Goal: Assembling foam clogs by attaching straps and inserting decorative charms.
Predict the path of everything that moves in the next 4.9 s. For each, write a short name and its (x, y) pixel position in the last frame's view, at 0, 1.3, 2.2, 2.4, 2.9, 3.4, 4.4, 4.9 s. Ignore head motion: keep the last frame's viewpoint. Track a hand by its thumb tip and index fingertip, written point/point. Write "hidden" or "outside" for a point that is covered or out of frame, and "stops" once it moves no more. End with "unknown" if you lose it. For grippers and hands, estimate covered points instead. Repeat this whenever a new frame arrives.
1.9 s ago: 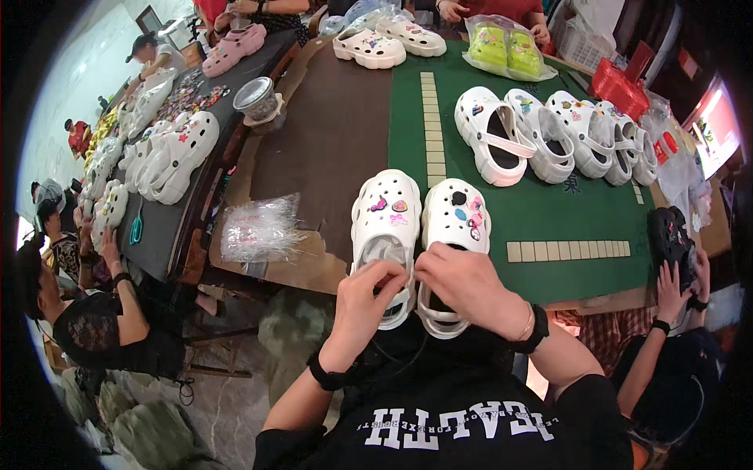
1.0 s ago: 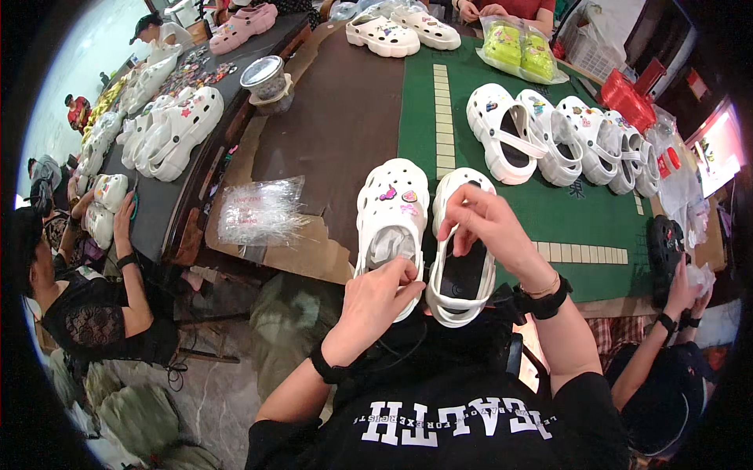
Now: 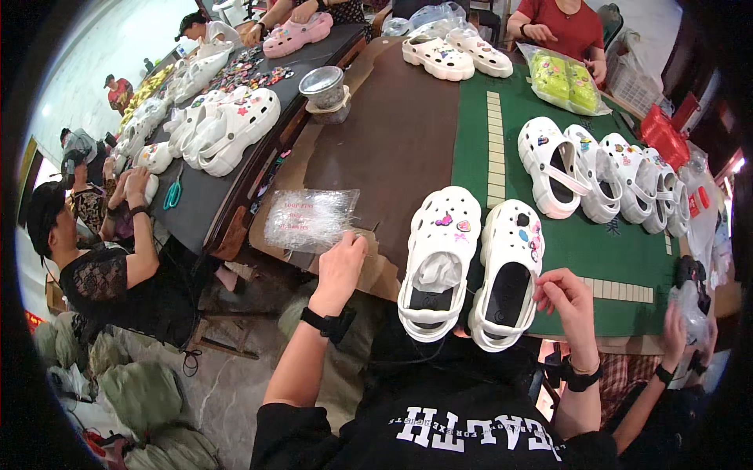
white clog with black, blue and pink charms: (508, 268) (508, 268) (508, 268) (508, 268) (508, 268) (504, 268) (495, 264) (493, 260)
thin clear plastic loop pin: hidden (370, 221) (496, 269) (503, 284) (496, 286) hidden hidden hidden
left hand: (361, 252)/(362, 247) (366, 235)/(364, 228) (444, 262)/(454, 241) (456, 269)/(466, 265) (460, 290)/(469, 291) (453, 309)/(452, 291) (453, 306)/(453, 326) (452, 304)/(452, 320)
right hand: (548, 285)/(539, 283) (385, 220)/(392, 217) (536, 261)/(536, 272) (538, 288)/(538, 291) (535, 295)/(536, 280) (511, 323)/(513, 318) (514, 321)/(523, 308) (482, 310)/(478, 307)

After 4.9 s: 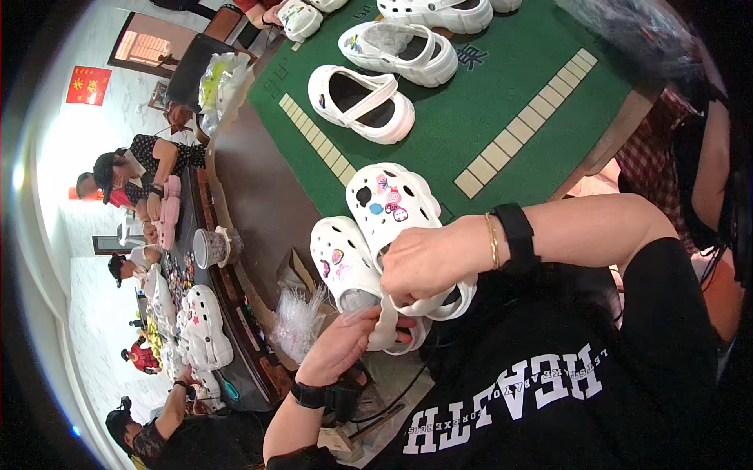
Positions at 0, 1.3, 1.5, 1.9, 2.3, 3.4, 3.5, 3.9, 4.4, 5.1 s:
left hand: (378, 324)/(403, 323) (378, 315)/(395, 314) (383, 333)/(401, 321) (387, 322)/(399, 319) (385, 328)/(396, 321) (399, 308)/(394, 305) (398, 306)/(394, 303) (410, 306)/(403, 304) (405, 304)/(402, 302) (405, 308)/(392, 293)
right hand: (414, 296)/(414, 292) (397, 309)/(397, 302) (402, 308)/(400, 302) (402, 309)/(402, 303) (401, 313)/(406, 306) (406, 312)/(406, 303) (407, 312)/(407, 305) (415, 309)/(414, 299) (411, 300)/(410, 287) (410, 281)/(425, 271)

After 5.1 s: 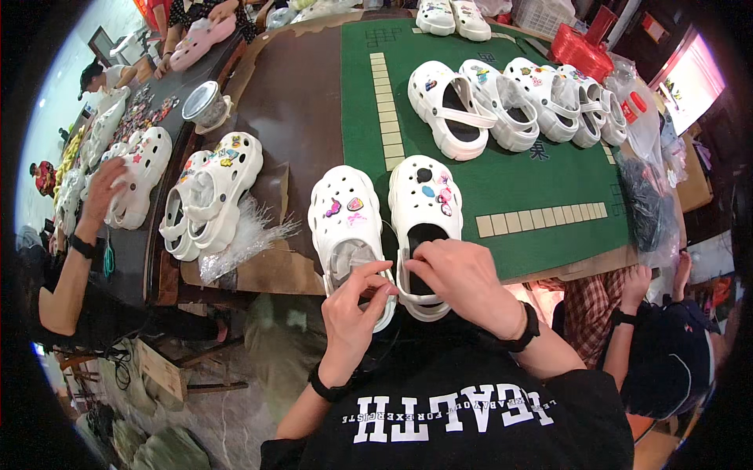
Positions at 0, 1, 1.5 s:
right hand: (411, 266)/(426, 265) (406, 282)/(406, 276) (413, 281)/(410, 274)

